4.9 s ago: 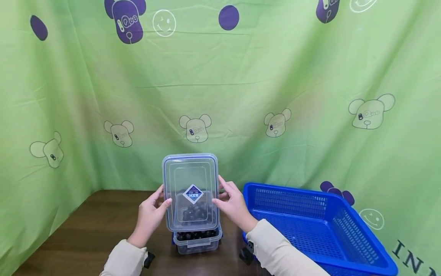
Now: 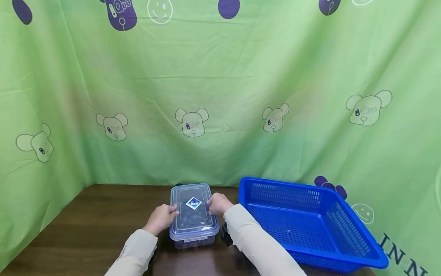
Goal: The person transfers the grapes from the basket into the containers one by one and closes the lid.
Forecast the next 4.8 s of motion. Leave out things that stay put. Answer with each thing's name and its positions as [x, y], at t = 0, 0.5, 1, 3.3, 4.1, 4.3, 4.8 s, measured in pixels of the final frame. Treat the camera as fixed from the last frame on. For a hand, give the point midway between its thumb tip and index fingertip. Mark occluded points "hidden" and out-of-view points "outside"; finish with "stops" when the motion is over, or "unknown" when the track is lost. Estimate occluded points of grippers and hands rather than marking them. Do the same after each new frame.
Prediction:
clear plastic lid with diamond label: [193, 209] [193, 209] [193, 210] [193, 209] [187, 209] [184, 210] [178, 211]
clear container of grapes with blue clips: [194, 228] [194, 228] [194, 228] [194, 227] [188, 226] [184, 227] [177, 229]
left hand: [190, 209] [187, 207] [183, 209] [187, 215] [181, 214] [177, 214] [170, 214]

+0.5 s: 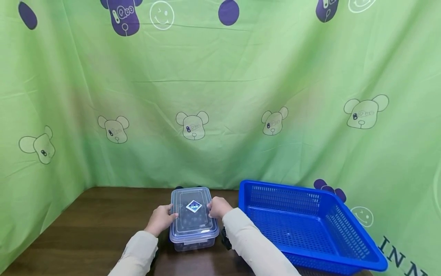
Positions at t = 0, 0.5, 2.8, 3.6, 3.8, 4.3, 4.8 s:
clear plastic lid with diamond label: [193, 212] [193, 212] [193, 212] [187, 211] [184, 212] [178, 213] [178, 213]
clear container of grapes with blue clips: [194, 230] [194, 230] [194, 229] [188, 229] [184, 229] [177, 231] [177, 230]
left hand: [187, 209] [183, 211] [187, 218] [181, 216] [177, 216] [170, 216] [170, 216]

